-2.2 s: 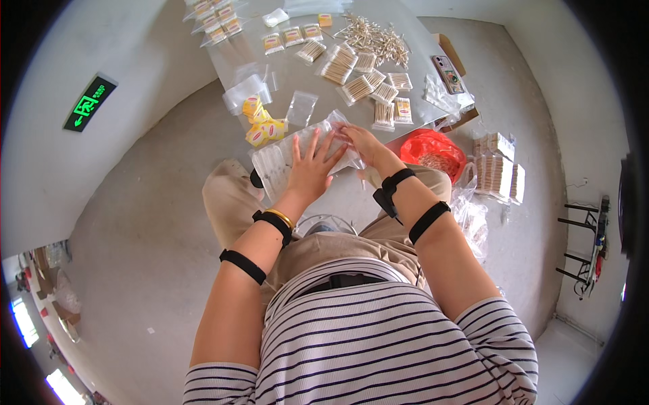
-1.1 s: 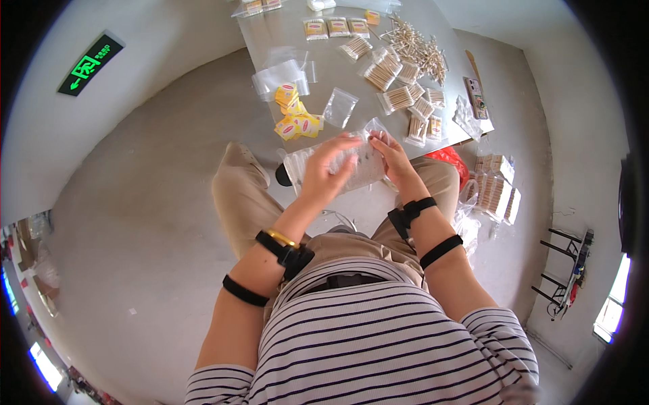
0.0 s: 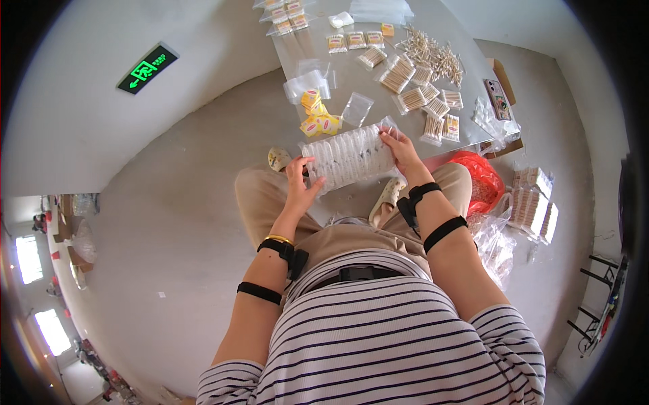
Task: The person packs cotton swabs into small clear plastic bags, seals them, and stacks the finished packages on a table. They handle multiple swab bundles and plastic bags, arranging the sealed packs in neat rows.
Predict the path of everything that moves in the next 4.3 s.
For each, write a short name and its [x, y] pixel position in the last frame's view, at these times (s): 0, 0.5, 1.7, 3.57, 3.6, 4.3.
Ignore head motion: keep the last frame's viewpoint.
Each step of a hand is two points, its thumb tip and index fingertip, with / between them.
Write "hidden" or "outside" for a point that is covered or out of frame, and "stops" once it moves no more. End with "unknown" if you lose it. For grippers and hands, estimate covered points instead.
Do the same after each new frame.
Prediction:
left hand: [325, 180]/[313, 159] [327, 177]/[320, 160] [346, 171]/[339, 150] [354, 166]/[347, 144] [354, 166]/[347, 144] [359, 144]/[357, 136]
right hand: [381, 133]/[377, 129] [381, 133]/[377, 129] [378, 133]/[374, 129] [376, 147]/[381, 145] [376, 150]/[381, 147] [380, 160]/[378, 151]

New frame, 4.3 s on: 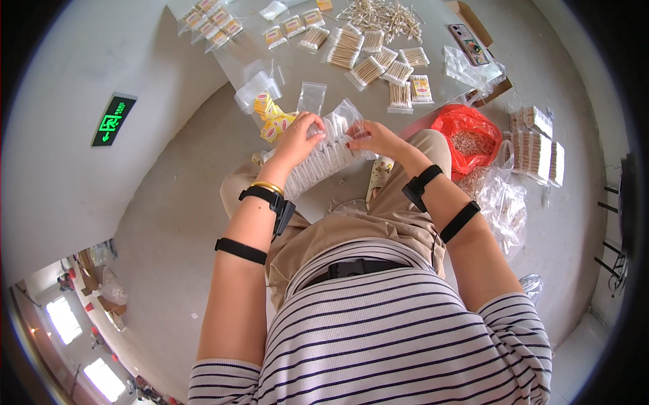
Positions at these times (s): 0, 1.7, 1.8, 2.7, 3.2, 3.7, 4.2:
left hand: [323, 135]/[318, 128] [332, 172]/[324, 133] [332, 172]/[325, 133] [323, 160]/[322, 128] [324, 159]/[316, 118] stops
right hand: [350, 145]/[347, 135] [333, 157]/[336, 148] [334, 157]/[336, 148] [341, 150]/[342, 139] [342, 149]/[348, 121] [346, 147]/[341, 121] [345, 147]/[341, 126]

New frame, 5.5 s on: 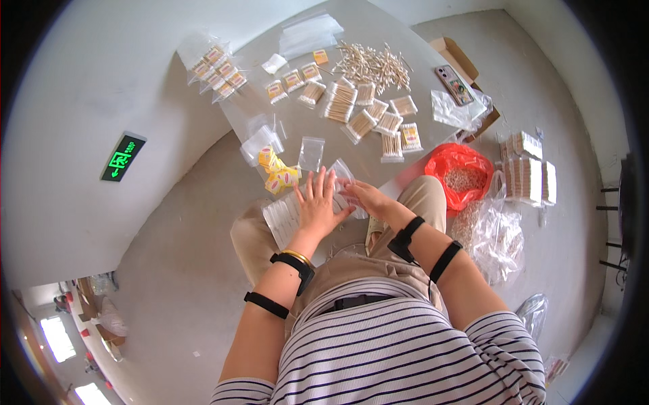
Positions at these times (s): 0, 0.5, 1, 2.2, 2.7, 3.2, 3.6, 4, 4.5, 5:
large clear bag of swab packs: [310, 204] [314, 211] [317, 215] [313, 207] stops
bunch of three labeled swab packs: [293, 80] [293, 80] [298, 83] [371, 180] [349, 186] [344, 193] [343, 195] [344, 191] stops
left hand: [352, 209]/[331, 170] [359, 213]/[333, 174] [365, 220]/[342, 178] [354, 212]/[331, 172] [350, 212]/[325, 170] unknown
right hand: [346, 185]/[336, 182] [321, 85]/[328, 84] [317, 79]/[334, 71] [375, 181]/[372, 172] [355, 184]/[346, 181] [345, 182]/[338, 174] [344, 182]/[336, 169] [347, 184]/[338, 168] [348, 200]/[343, 175] [351, 207]/[351, 198]

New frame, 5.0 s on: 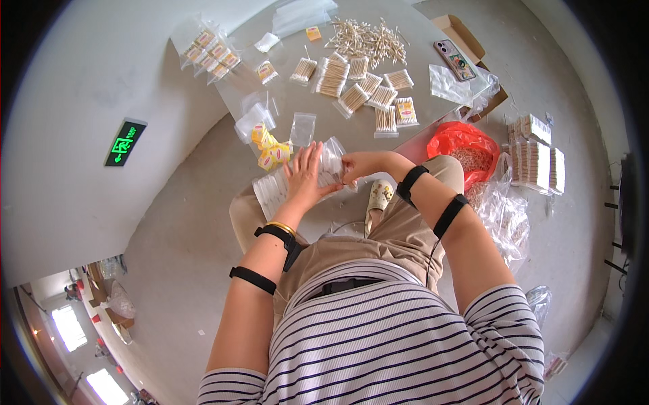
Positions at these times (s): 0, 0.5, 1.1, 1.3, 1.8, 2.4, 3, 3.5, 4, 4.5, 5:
left hand: [341, 189]/[319, 143] [340, 191]/[326, 145] [341, 190]/[325, 145] [341, 190]/[325, 145] [347, 183]/[335, 187] [343, 186]/[333, 190] [347, 184]/[340, 187] [338, 189]/[321, 161] [343, 187]/[324, 155] unknown
right hand: [344, 184]/[345, 175] [347, 180]/[338, 162] [351, 183]/[340, 160] [349, 184]/[344, 168] [348, 181]/[346, 169] [343, 185]/[344, 169] [343, 178]/[341, 167] [347, 185]/[335, 169] [346, 183]/[345, 177] [346, 171]/[343, 156] [340, 164]/[332, 157]

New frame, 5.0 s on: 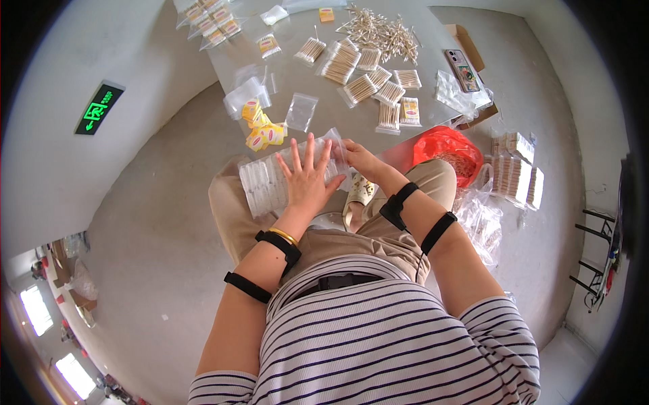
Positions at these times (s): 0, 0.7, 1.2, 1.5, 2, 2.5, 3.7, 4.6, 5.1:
large clear bag of swab packs: [292, 174] [294, 173] [294, 172] [295, 177] [296, 177] [298, 170] [300, 164] [309, 156] [307, 159]
left hand: [342, 178]/[327, 140] [337, 178]/[318, 135] [333, 158]/[319, 130] [337, 142]/[325, 141] [342, 136]/[329, 136] [322, 116]/[319, 115] [275, 190]/[261, 176] [284, 177]/[256, 166] [262, 154]/[274, 161]
right hand: [333, 154]/[324, 145] [334, 162]/[327, 142] [334, 158]/[330, 140] [335, 160]/[330, 148] [334, 159]/[330, 150] [342, 138]/[330, 138] [344, 134]/[338, 133] [356, 132]/[349, 132] [353, 132]/[346, 133]

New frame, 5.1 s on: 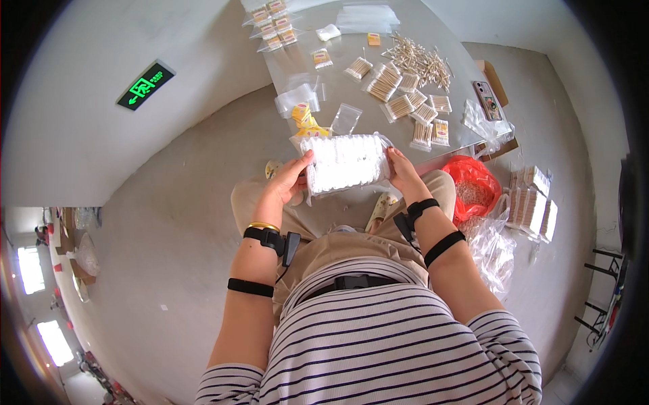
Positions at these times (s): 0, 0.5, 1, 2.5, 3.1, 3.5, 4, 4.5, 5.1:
left hand: [309, 149]/[316, 161] [301, 146]/[308, 154] [301, 155]/[296, 156] [320, 178]/[313, 155] [326, 178]/[317, 155] [323, 180]/[318, 155] [329, 181]/[320, 155] [340, 178]/[328, 155] [334, 180]/[328, 155]

